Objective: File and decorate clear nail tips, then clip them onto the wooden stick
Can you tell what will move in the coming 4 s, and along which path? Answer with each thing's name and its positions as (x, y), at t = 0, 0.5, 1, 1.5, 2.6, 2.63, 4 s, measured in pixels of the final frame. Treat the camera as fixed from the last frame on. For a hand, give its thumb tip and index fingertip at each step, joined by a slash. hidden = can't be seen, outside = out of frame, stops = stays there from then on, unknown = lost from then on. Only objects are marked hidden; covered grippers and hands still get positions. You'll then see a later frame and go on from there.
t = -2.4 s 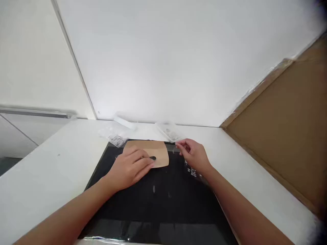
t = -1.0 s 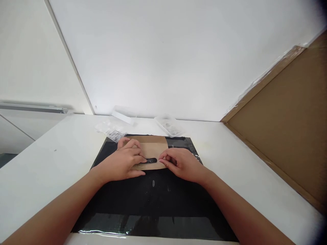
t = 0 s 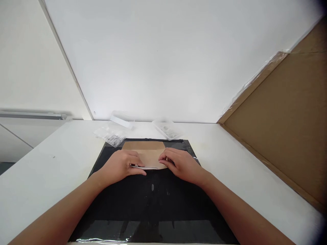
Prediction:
black curved nail file: (142, 167) (144, 155) (146, 157) (148, 155) (149, 153) stops
clear nail tip: (158, 161) (156, 153) (153, 153) (152, 153) (153, 150) (151, 153) (152, 153)
left hand: (146, 174)/(143, 169) (146, 157)/(146, 159) (148, 158)/(148, 168) (146, 160)/(151, 157) (145, 160)/(148, 159) (145, 160)/(148, 160) (145, 161)/(150, 155)
right hand: (162, 160)/(161, 162) (158, 154)/(159, 156) (156, 153)/(159, 159) (155, 151)/(157, 156) (156, 151)/(157, 156) stops

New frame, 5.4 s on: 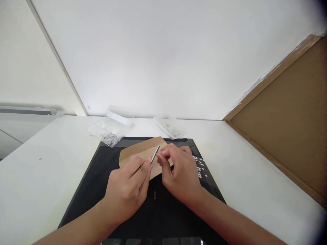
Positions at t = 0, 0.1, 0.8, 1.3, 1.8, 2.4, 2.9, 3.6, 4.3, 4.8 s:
black curved nail file: (153, 159) (153, 158) (142, 155) (137, 152) (134, 149) (134, 149) (137, 151) (136, 153) (139, 155) (144, 162)
clear nail tip: (157, 154) (156, 157) (164, 148) (186, 136) (181, 142) (183, 143) hidden hidden hidden hidden
clear nail tip: (155, 195) (155, 195) (155, 195) (155, 195) (155, 195) (155, 195) (155, 195) (152, 196) (156, 180) (165, 156)
left hand: (148, 167)/(153, 164) (148, 167)/(153, 163) (144, 158)/(148, 148) (137, 154)/(140, 144) (135, 152)/(137, 142) (135, 152)/(137, 142) (137, 154)/(140, 145) (137, 155)/(140, 146) (140, 157)/(144, 149) (148, 166)/(153, 154)
right hand: (162, 154)/(164, 162) (161, 155)/(163, 164) (166, 149)/(166, 151) (188, 135)/(188, 135) (186, 144)/(182, 144) (185, 142)/(185, 145) (182, 147)/(174, 149) (158, 197)/(153, 199) (160, 180)/(159, 183) (168, 158)/(165, 157)

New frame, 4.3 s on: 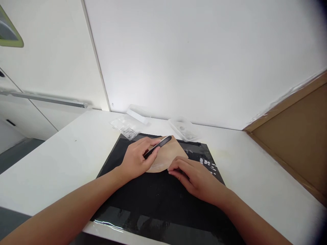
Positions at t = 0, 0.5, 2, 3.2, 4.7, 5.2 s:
black curved nail file: (157, 146) (160, 153) (166, 149) (170, 149) (161, 147) (155, 144)
clear nail tip: (169, 171) (179, 152) (171, 148) (170, 151) (181, 145) (204, 138)
left hand: (158, 149)/(162, 143) (164, 157)/(169, 148) (166, 154)/(173, 153) (165, 154)/(172, 156) (164, 149)/(166, 142) (158, 143)/(159, 138)
right hand: (173, 171)/(171, 173) (182, 154)/(179, 153) (172, 150)/(175, 154) (172, 149)/(175, 155) (182, 145)/(182, 148) (205, 138)/(205, 140)

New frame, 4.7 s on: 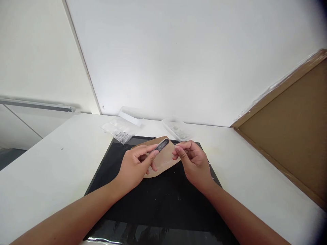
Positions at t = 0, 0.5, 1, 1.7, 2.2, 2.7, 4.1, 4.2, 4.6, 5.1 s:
black curved nail file: (155, 150) (149, 147) (151, 148) (151, 148) (151, 148) (151, 148) (141, 160) stops
clear nail tip: (175, 146) (197, 138) (189, 146) (187, 147) hidden hidden hidden hidden hidden hidden
left hand: (158, 152)/(161, 145) (153, 146)/(153, 141) (155, 149)/(156, 142) (155, 150)/(158, 143) (155, 150)/(158, 144) (155, 150)/(158, 144) (143, 140)/(142, 142) (134, 133)/(134, 136) (118, 127)/(119, 132) (118, 138)/(126, 137)
right hand: (176, 147)/(177, 150) (198, 137)/(198, 139) (192, 146)/(190, 146) (189, 147)/(190, 147) (193, 143)/(189, 142) (207, 135)/(198, 145) (197, 140)/(196, 139) stops

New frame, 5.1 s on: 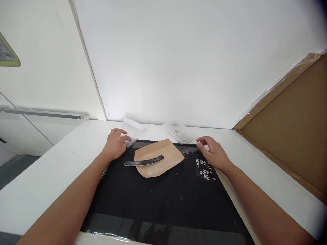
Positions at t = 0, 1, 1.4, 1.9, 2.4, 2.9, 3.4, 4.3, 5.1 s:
left hand: (123, 142)/(131, 140) (126, 143)/(133, 140) (127, 144)/(133, 142) (126, 146)/(134, 140) (127, 146)/(134, 139) (127, 146)/(132, 142) (128, 146)/(131, 144) (121, 138)/(126, 131) (128, 146)/(133, 142)
right hand: (198, 142)/(197, 141) (197, 143)/(196, 142) (197, 144)/(196, 142) (197, 144)/(196, 142) (197, 145)/(196, 143) (197, 145)/(196, 142) (197, 144)/(196, 142) (190, 145)/(183, 146) (187, 151)/(180, 154)

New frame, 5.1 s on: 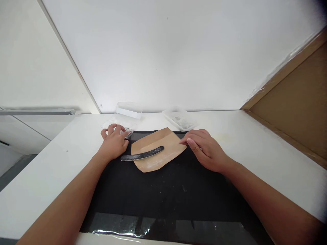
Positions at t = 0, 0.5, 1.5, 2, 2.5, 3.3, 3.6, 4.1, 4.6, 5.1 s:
clear nail tip: hidden hidden hidden (129, 133) (132, 132) (138, 130) (144, 132) (145, 133) (147, 135) (152, 140)
left hand: (124, 140)/(130, 135) (125, 139)/(128, 137) (129, 137)/(129, 136) (130, 135)/(129, 135) (130, 132)/(131, 133) (134, 131)/(138, 134) (137, 134)/(142, 138) (138, 135)/(145, 134) (140, 136)/(147, 136) (144, 141)/(151, 142)

